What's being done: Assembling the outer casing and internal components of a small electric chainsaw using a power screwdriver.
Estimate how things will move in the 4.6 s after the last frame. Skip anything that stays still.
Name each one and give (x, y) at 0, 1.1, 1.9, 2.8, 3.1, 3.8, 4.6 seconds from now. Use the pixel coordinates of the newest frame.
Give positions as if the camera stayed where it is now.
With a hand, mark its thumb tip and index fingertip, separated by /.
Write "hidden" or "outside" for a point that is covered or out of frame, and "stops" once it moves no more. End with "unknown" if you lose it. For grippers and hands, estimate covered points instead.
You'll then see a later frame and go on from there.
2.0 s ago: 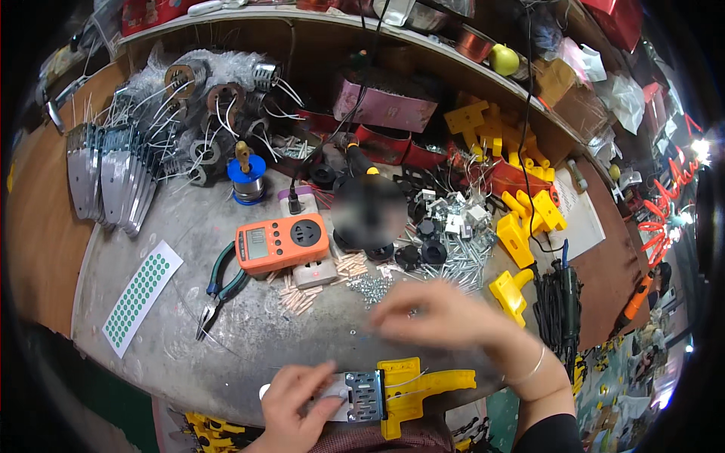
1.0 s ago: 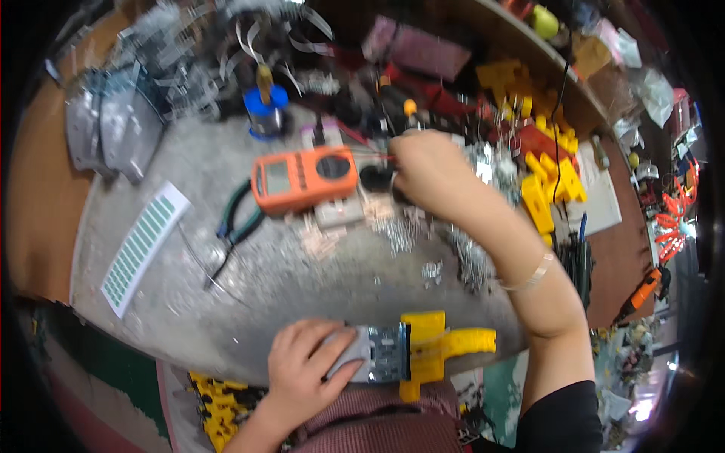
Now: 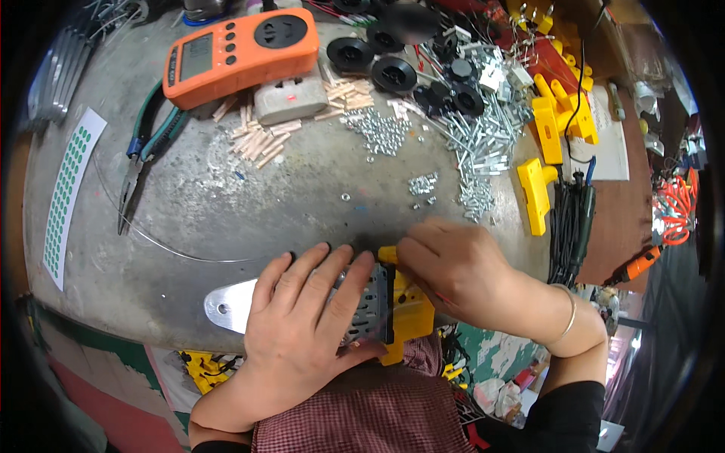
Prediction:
yellow casing with metal blade plate: (385, 306) (406, 305) (458, 325) (490, 340) (492, 330) (429, 301) (402, 302)
indicator light with red and black wires: hidden hidden hidden (432, 374) (421, 370) (419, 215) (407, 212)
left hand: (373, 350)/(365, 257) (378, 344)/(373, 263) (395, 337)/(366, 257) (412, 348)/(441, 285) (402, 331)/(436, 282) (428, 275)/(417, 219) (374, 228)/(382, 198)
right hand: (418, 278)/(411, 262) (413, 265)/(417, 253) (378, 269)/(380, 248) (486, 334)/(496, 316) (482, 331)/(494, 315) (467, 298)/(464, 266) (405, 246)/(409, 233)

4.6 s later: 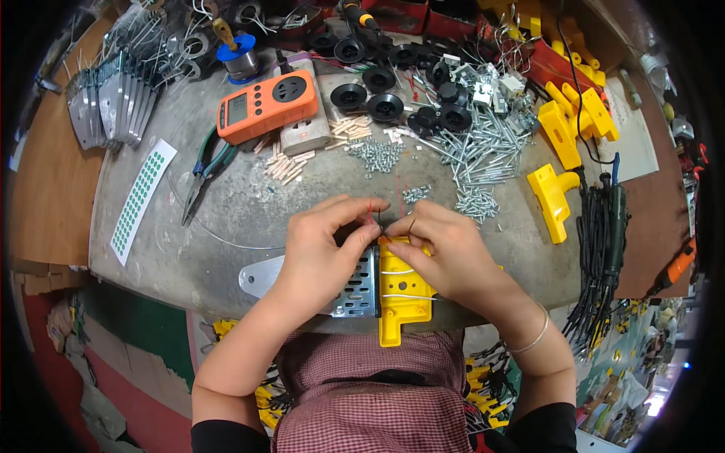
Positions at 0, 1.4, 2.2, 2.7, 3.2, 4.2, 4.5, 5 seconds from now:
yellow casing with metal blade plate: (379, 287) (412, 291) (409, 296) (414, 298) (412, 304) (411, 291) (394, 287) (415, 280)
indicator light with red and black wires: (399, 217) (404, 224) (407, 224) (405, 223) (404, 223) (407, 223) (408, 230) (408, 230)
left hand: (371, 231)/(376, 207) (410, 261)/(413, 254) (413, 271)/(415, 261) (410, 277)/(417, 265) (412, 277)/(416, 271) (413, 268)/(415, 258) (371, 234)/(357, 217) (401, 301)/(414, 287)
right hand: (400, 247)/(402, 236) (450, 261)/(455, 256) (447, 270)/(438, 256) (434, 266)/(442, 269) (429, 275)/(433, 274) (432, 289)/(436, 286) (416, 327)/(436, 324) (436, 320)/(436, 307)

